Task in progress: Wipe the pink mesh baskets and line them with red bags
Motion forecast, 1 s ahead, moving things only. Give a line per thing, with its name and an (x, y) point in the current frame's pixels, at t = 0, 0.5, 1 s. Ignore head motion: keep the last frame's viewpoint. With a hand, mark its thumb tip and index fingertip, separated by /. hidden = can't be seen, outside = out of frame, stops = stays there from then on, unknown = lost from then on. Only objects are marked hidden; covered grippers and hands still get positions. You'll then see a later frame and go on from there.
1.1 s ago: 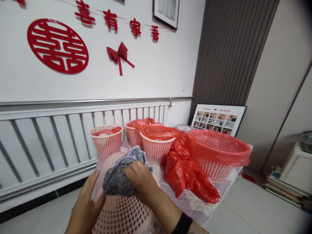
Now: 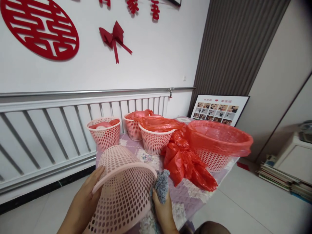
gray cleaning cloth: (161, 185) (158, 162) (129, 167)
left hand: (100, 181)/(103, 169) (96, 204)/(95, 192) (96, 187)/(99, 177)
right hand: (153, 189)/(157, 180) (153, 168)/(155, 156) (131, 170)/(124, 161)

